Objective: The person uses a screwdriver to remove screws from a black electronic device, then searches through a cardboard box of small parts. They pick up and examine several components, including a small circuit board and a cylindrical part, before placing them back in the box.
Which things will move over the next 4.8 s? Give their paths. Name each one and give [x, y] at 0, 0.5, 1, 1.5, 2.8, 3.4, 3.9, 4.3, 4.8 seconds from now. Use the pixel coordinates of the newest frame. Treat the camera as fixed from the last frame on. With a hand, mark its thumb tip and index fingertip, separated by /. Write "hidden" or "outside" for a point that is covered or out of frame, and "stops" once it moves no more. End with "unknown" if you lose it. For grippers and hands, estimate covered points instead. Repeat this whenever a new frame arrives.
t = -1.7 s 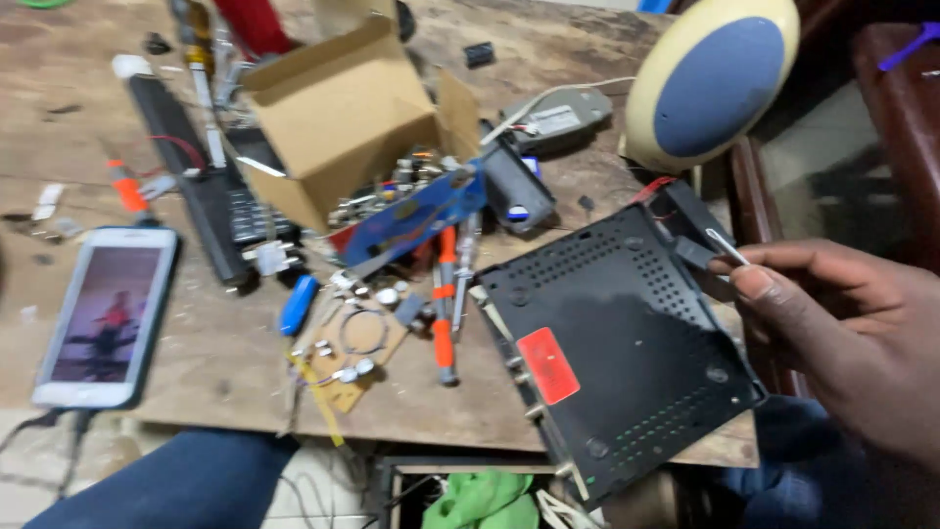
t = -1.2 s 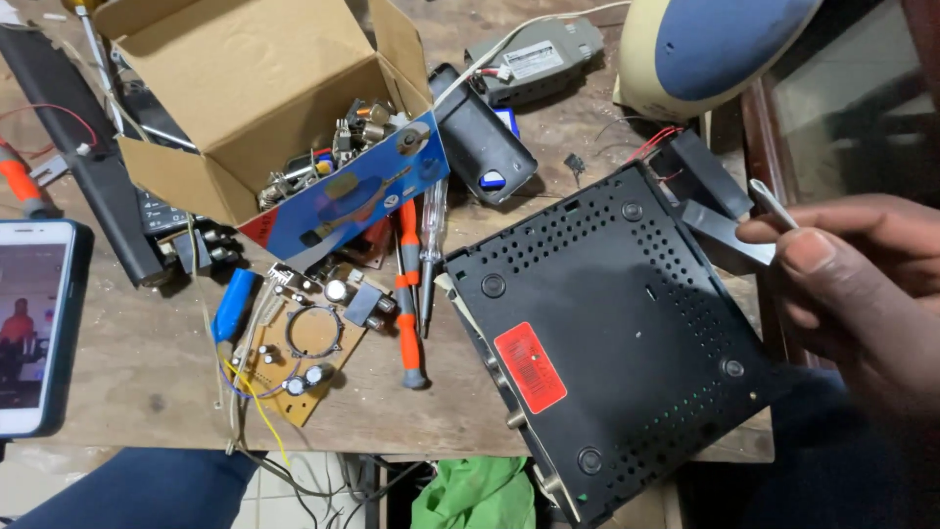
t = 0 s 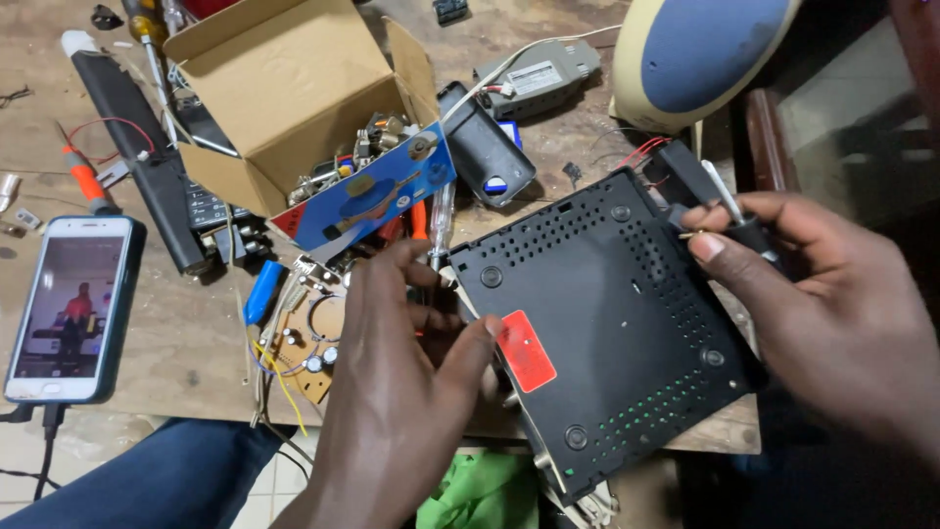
black electronic device with red label: [605, 332] [612, 359] [600, 364] [605, 363] [621, 349] [617, 351] [598, 369] [594, 365] [603, 359]
black-handled screwdriver: [746, 228] [737, 233] [725, 234] [713, 234] [690, 236] [690, 234] [634, 230] [616, 223] [626, 221]
small metal screw: [693, 231] [686, 248] [675, 245] [665, 248] hidden hidden [588, 236] [580, 230] hidden
left hand: [488, 323]/[428, 249] [485, 346]/[461, 303] [463, 377]/[460, 324] [475, 369]/[466, 325] [130, 278]/[13, 312] [155, 282]/[29, 243] [152, 275]/[52, 295] [135, 265]/[44, 302] [113, 247]/outside
right hand: [697, 242]/[694, 227] [697, 251]/[688, 239] [683, 247]/[696, 231] [674, 247]/[684, 234] [660, 251]/[667, 227] [657, 247]/[658, 224] [602, 236]/[605, 219] [592, 226]/[594, 202] [600, 226]/[602, 208]

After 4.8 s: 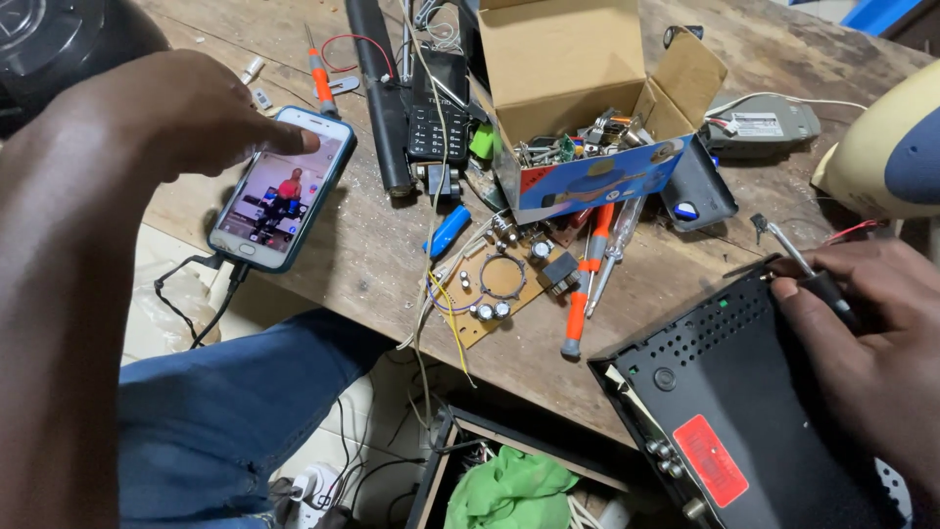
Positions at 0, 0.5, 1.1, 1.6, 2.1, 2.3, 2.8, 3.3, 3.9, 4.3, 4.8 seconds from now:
black electronic device with red label: [742, 404] [743, 402] [810, 406] [802, 400] [810, 394] [810, 396] [812, 395] [809, 395] [809, 400] stops
black-handled screwdriver: [817, 282] [820, 286] [825, 285] [841, 269] [857, 252] [849, 252] [852, 247] [846, 251] [839, 255] [847, 259] [843, 264]
left hand: [320, 145]/[210, 161] [346, 111]/[204, 115] [762, 354]/[765, 291] [792, 415]/[733, 302] [799, 397]/[751, 265] [795, 398]/[751, 269] [801, 396]/[754, 268] [798, 398]/[754, 266] [795, 394]/[745, 259] [793, 387]/[729, 263] [794, 400]/[729, 265]

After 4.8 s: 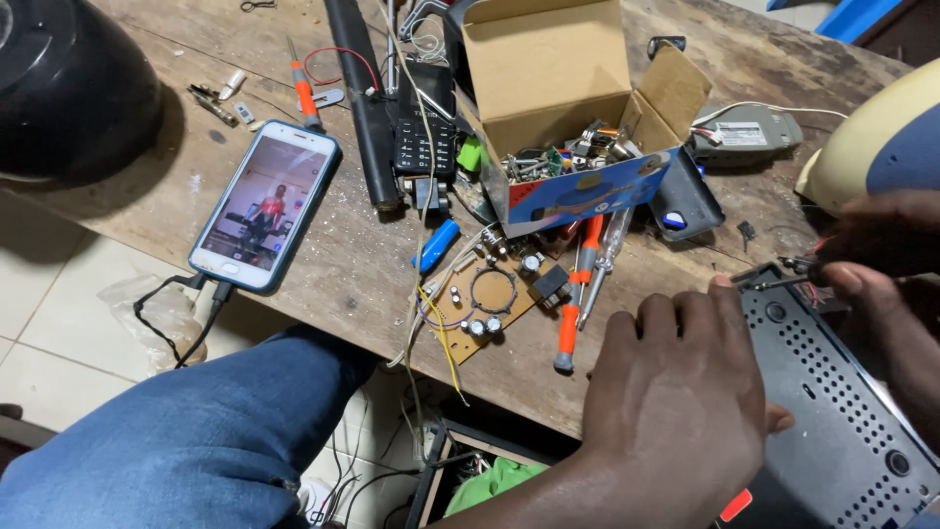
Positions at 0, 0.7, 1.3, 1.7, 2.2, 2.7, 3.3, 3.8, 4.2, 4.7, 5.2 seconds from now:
black electronic device with red label: [802, 414] [796, 419] [778, 440] [764, 444] [797, 440] [702, 372] [689, 328] [692, 302] [700, 309] [690, 382] [670, 402]
black-handled screwdriver: [825, 273] [817, 267] [853, 269] [884, 272] outside outside [932, 341] [902, 345] [917, 344] [938, 354] outside
small metal screw: [758, 288] [754, 281] [776, 316] [763, 313] [883, 316] [802, 243] [769, 239] [764, 242] [761, 245] hidden hidden
left hand: [782, 410]/[716, 277] [778, 406]/[707, 276] [764, 447]/[669, 295] [771, 434]/[654, 341] [814, 406]/[700, 362] [702, 346]/[652, 258] [678, 344]/[626, 261] [672, 347]/[603, 285] [699, 352]/[616, 273] outside/[709, 192] outside
right hand: [833, 256]/[836, 220] [803, 253]/[791, 270] [917, 298]/[887, 299] [839, 264]/[822, 277] outside outside outside [876, 382]/[909, 378] [909, 378]/outside outside outside

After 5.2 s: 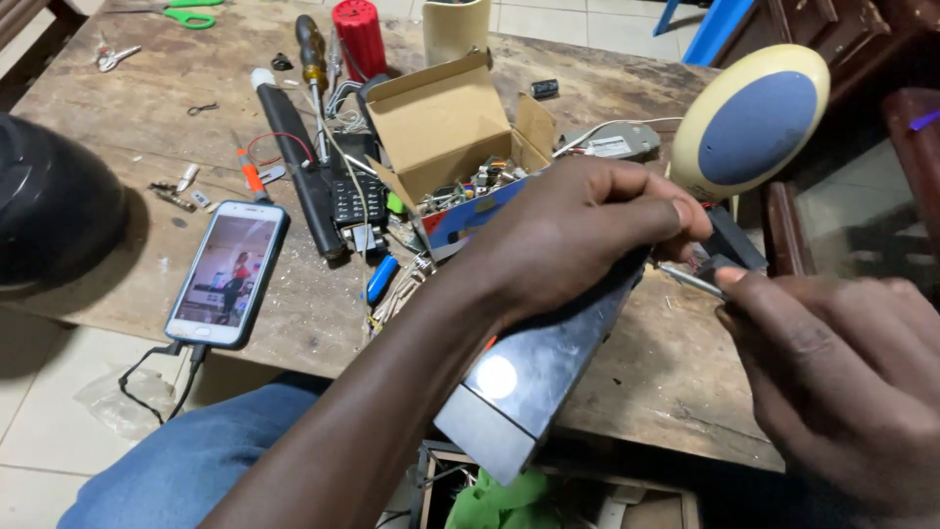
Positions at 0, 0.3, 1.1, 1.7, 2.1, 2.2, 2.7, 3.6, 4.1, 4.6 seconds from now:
black electronic device with red label: [546, 353] [548, 368] [562, 384] [565, 382] [532, 396] [525, 399] [486, 458] [533, 471] [540, 446] [561, 441]
black-handled screwdriver: [727, 292] [704, 335] [721, 360] [738, 385] [681, 343] [692, 348] [691, 387] [723, 380] [756, 371] [788, 411]
left hand: [695, 213]/[713, 235] [701, 236]/[707, 271] [718, 253]/[748, 276] [781, 257]/[733, 290] [755, 213]/[710, 267] [742, 210]/[713, 264] [758, 270]/[730, 290] [811, 239]/[764, 298] [780, 219]/[731, 282] [792, 224]/[763, 283]
right hand: [734, 307]/[725, 277] [722, 344]/[668, 353] [714, 360]/[700, 341] [723, 399]/[722, 375] [719, 400]/[701, 336] [716, 400]/[702, 341] [718, 394]/[687, 391] [745, 416]/[727, 381] [764, 464]/[713, 388] [752, 382]/[737, 380]

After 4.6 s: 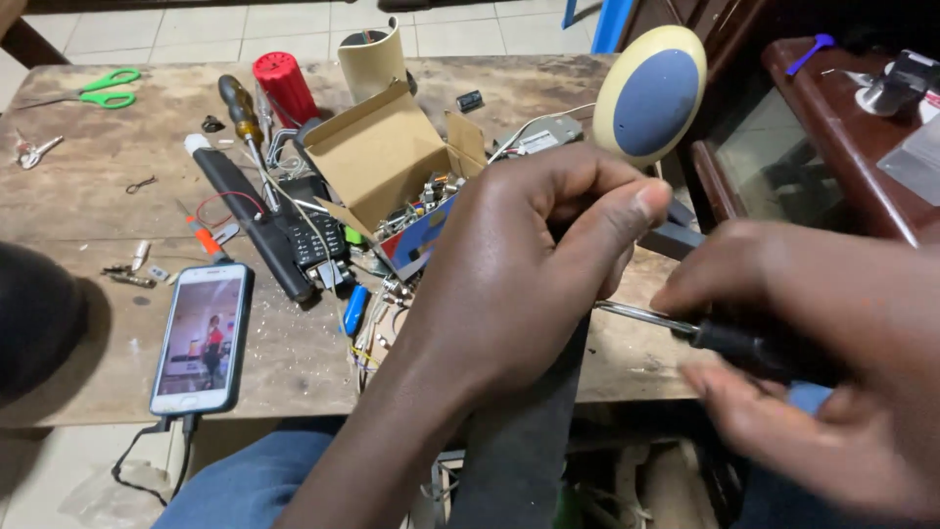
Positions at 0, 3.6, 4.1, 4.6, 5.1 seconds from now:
black electronic device with red label: [529, 404] [491, 426] [528, 417] [600, 346] [631, 308]
black-handled screwdriver: [720, 338] hidden [602, 272] [730, 239] [766, 231]
small metal screw: hidden hidden hidden [726, 231] [747, 216]
left hand: [659, 188]/[655, 237] [623, 202]/[614, 224] [583, 168]/[584, 179] [505, 121]/[523, 118] [559, 225]/[523, 168]

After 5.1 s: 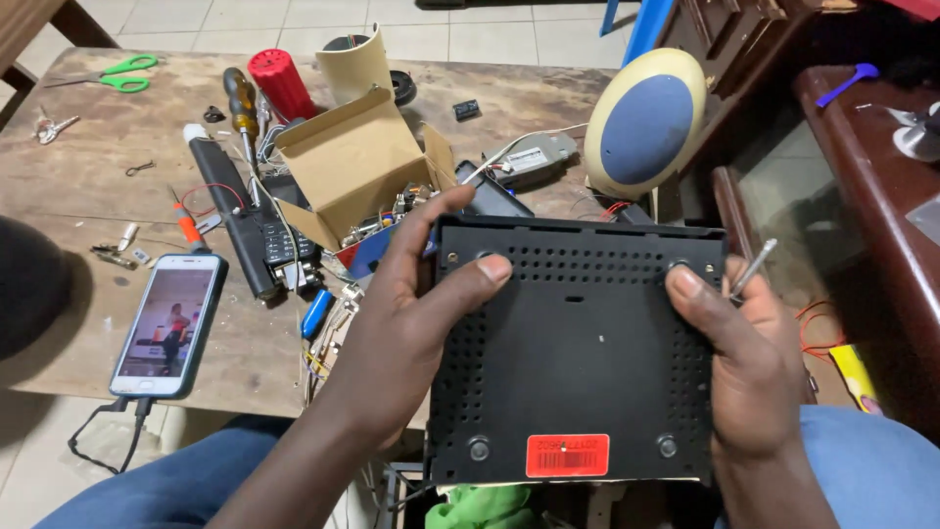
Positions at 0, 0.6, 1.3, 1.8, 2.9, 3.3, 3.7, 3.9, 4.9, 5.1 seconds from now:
black electronic device with red label: [576, 353] [538, 380] [456, 299] [482, 292] [585, 379] [575, 365] [613, 400] [617, 418] [563, 401] [547, 388]
black-handled screwdriver: [739, 285] [729, 280] [673, 317] [704, 297] [775, 258] [758, 273] [764, 270] [747, 280] [693, 311] [715, 312]
small metal screw: [709, 269] [668, 290] [535, 169] [540, 149] hidden hidden hidden hidden hidden hidden
left hand: [491, 261]/[478, 191] [437, 282]/[439, 228] [336, 241]/[292, 245] [364, 239]/[352, 240] [478, 315]/[491, 298] [465, 306]/[491, 295] [504, 335]/[498, 322] [511, 322]/[501, 309] [528, 435]/[530, 414] [541, 404]/[546, 391]
right hand: [684, 278]/[690, 271] [704, 284]/[688, 303] [636, 326]/[660, 324] [663, 303]/[690, 307] [763, 269]/[728, 309] [736, 277]/[724, 294] [745, 304]/[741, 326] [724, 296]/[729, 316] [661, 295]/[682, 306] [687, 291]/[706, 305]

